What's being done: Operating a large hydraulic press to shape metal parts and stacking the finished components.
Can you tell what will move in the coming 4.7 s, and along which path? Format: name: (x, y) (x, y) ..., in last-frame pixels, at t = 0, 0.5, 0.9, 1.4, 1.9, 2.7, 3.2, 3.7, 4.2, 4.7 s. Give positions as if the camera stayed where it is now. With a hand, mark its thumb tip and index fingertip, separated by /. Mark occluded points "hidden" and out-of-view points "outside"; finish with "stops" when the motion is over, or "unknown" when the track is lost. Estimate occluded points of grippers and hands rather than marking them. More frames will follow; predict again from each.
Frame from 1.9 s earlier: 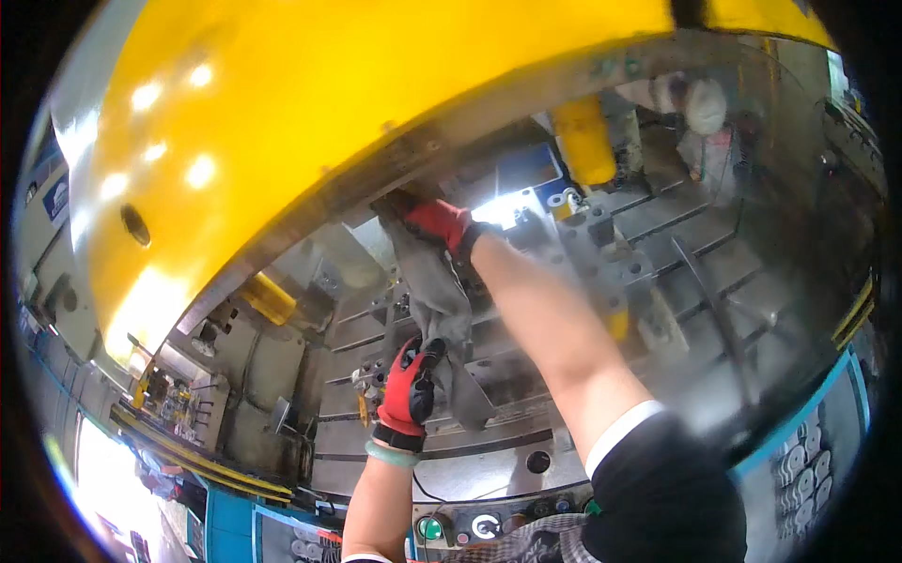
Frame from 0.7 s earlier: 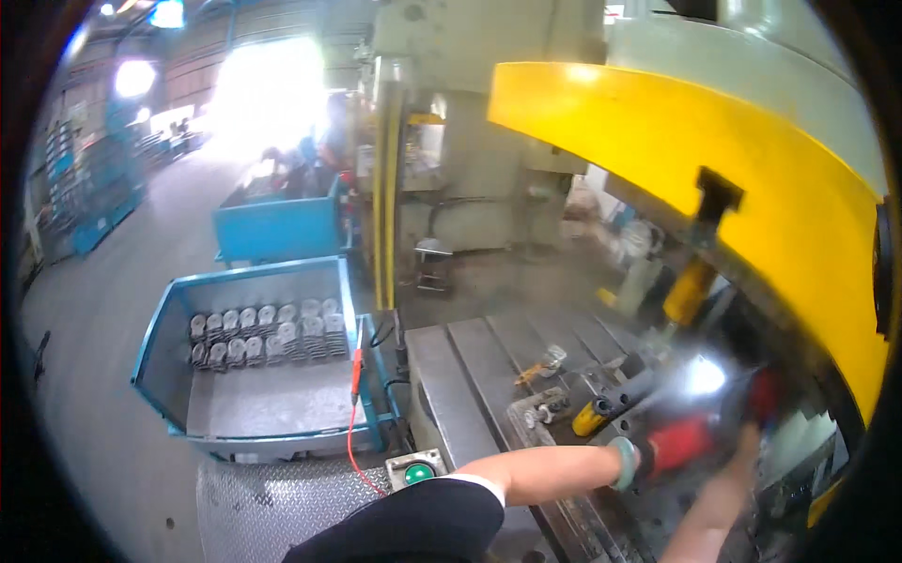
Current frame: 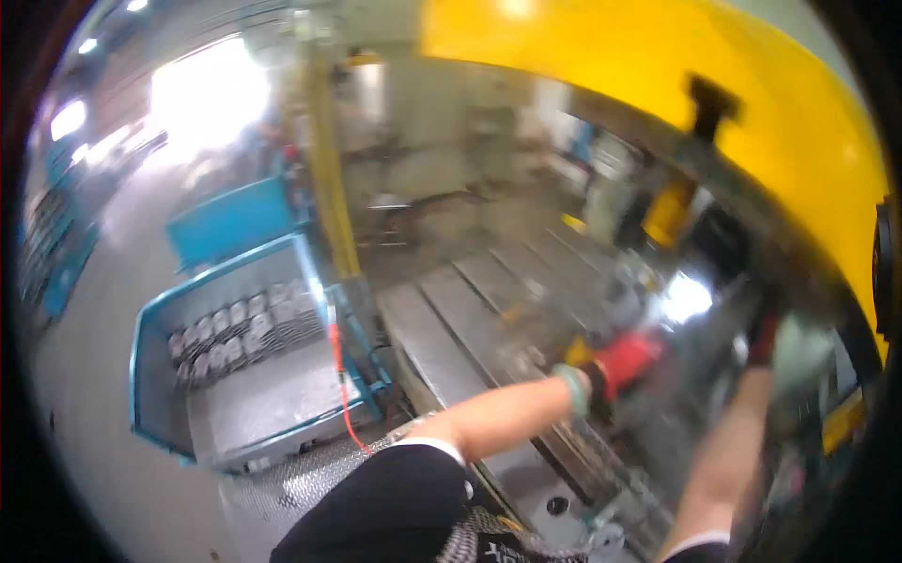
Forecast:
grey cloth rag: (698, 373) (630, 381) (522, 458) (472, 375) (479, 376) (469, 369) stops
stamped metal part: hidden (608, 539) (608, 539) (608, 539) (607, 546) (718, 358) (710, 370) (714, 368) stops
left hand: (660, 351)/(667, 337) (555, 364)/(575, 356) (468, 398)/(485, 382) (444, 341)/(447, 323) (458, 369)/(462, 350) (354, 365)/(359, 358) (384, 391)/(391, 388) (395, 403)/(400, 399) (420, 439)/(415, 411) (416, 439)/(412, 405)
right hand: (757, 302)/(762, 293) (564, 377)/(578, 360) (484, 445)/(492, 430) outside outside/(600, 553) (739, 380)/(735, 353) (739, 407)/(727, 375) (741, 387)/(723, 357) outside outside

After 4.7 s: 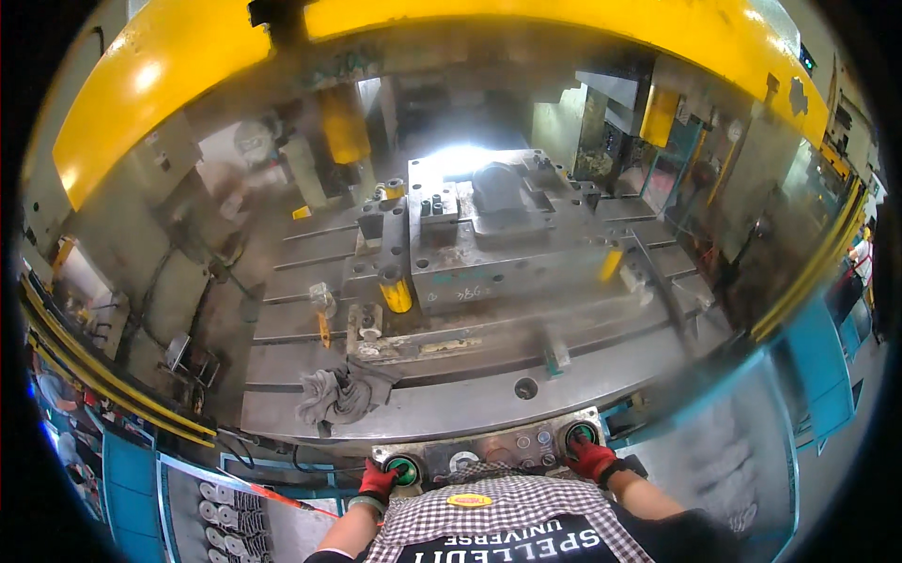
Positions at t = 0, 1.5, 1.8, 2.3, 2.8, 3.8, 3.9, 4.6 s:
stamped metal part: (498, 193) (498, 193) (504, 183) (487, 336) (519, 362) hidden hidden hidden
left hand: (399, 470)/(365, 455) (512, 212)/(483, 184) (524, 201)/(489, 168) (451, 326)/(470, 326) (532, 379)/(508, 351) (546, 421)/(533, 416) (573, 437)/(563, 436) (672, 529)/(668, 530)
right hand: (562, 462)/(572, 440) (597, 461)/(595, 448) (633, 489)/(628, 485) (619, 503)/(611, 506) (605, 556)/(593, 555) outside outside (728, 538)/(722, 533)

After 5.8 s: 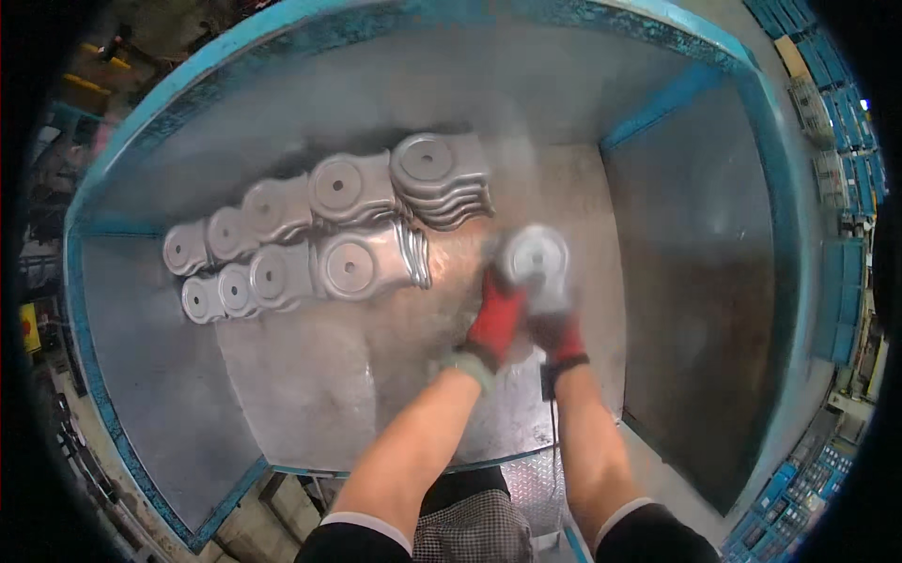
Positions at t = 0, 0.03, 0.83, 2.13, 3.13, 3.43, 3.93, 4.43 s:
stack of stamped metal parts: (537, 265) (532, 277) (494, 394) hidden hidden hidden hidden hidden
left hand: (537, 280)/(512, 258) (535, 293)/(508, 271) (501, 428)/(470, 392) unknown
right hand: (574, 288)/(545, 277) (574, 299)/(544, 287) (553, 378)/(528, 364) (164, 545)/(165, 545) (232, 545)/(235, 545) (452, 410)/(418, 389) (538, 178)/(510, 183) (489, 160)/(483, 161)

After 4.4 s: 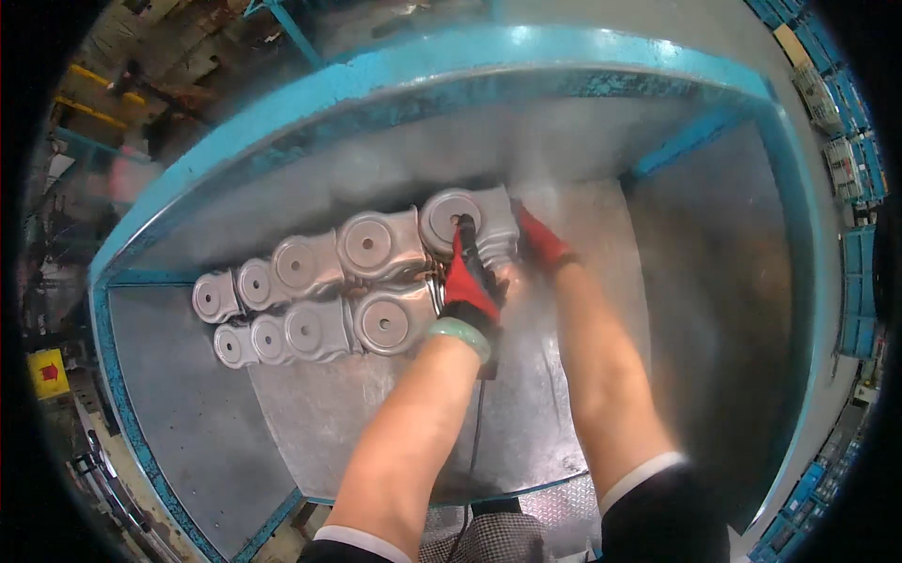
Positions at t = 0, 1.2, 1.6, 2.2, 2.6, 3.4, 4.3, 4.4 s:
stack of stamped metal parts: (469, 225) (526, 366) (516, 368) (508, 375) (506, 372) (495, 413) outside outside
left hand: (455, 229)/(485, 242) (526, 388)/(498, 362) (519, 394)/(508, 371) (494, 399)/(468, 374) (502, 386)/(448, 347) (488, 434)/(467, 378) unknown
right hand: (509, 208)/(503, 206) (559, 376)/(558, 361) (563, 340)/(556, 335) (528, 399)/(531, 376) (518, 386)/(513, 362) (475, 428)/(478, 413) outside unknown

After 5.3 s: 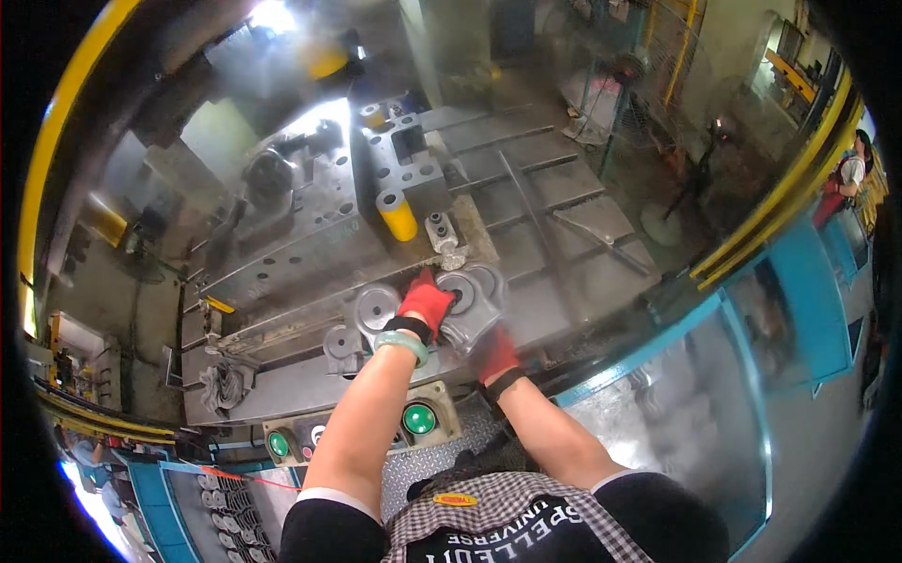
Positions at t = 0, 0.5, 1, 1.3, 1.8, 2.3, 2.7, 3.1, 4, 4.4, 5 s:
stamped metal part: hidden hidden hidden hidden hidden hidden (444, 295) (448, 294) (253, 190) (288, 170) (269, 183)
left hand: (459, 294)/(427, 266) (460, 311)/(421, 279) (469, 345)/(472, 332) (464, 351)/(469, 340) (458, 351)/(470, 346) (462, 374)/(475, 361) (383, 394)/(391, 378) (358, 384)/(342, 354) (300, 384)/(286, 365) (259, 409)/(251, 395) (297, 447)/(293, 444)
right hand: (496, 318)/(475, 309) (508, 319)/(479, 312) (574, 290)/(588, 269) (578, 276)/(584, 270) (516, 284)/(522, 271) (516, 289)/(501, 288) (494, 262)/(462, 279) (493, 278)/(464, 291) (308, 170)/(273, 171) (301, 146)/(285, 154) (401, 418)/(414, 404)

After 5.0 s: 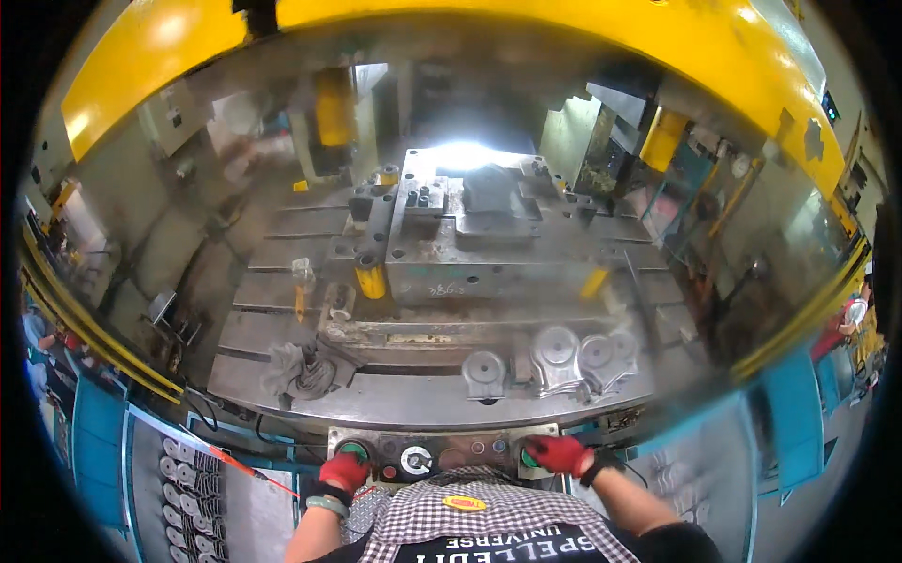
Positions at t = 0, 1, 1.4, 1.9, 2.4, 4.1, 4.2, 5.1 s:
stamped metal part: (492, 194) (492, 194) (492, 194) (492, 194) (489, 187) (499, 365) (497, 365) (488, 365)
stamped metal part: hidden hidden hidden hidden hidden (599, 266) (586, 249) (492, 190)
left hand: (373, 460)/(358, 456) (374, 480)/(349, 453) (374, 479)/(349, 453) (411, 403)/(392, 402) (517, 205)/(484, 169) (493, 381)/(468, 353) (488, 378)/(464, 350) (412, 402)/(399, 387)
right hand: (527, 448)/(530, 438) (525, 477)/(530, 458) (527, 476)/(531, 458) (531, 471)/(532, 458) (576, 447)/(568, 442) (639, 315)/(613, 301) (627, 297)/(603, 282) (544, 272)/(508, 270)

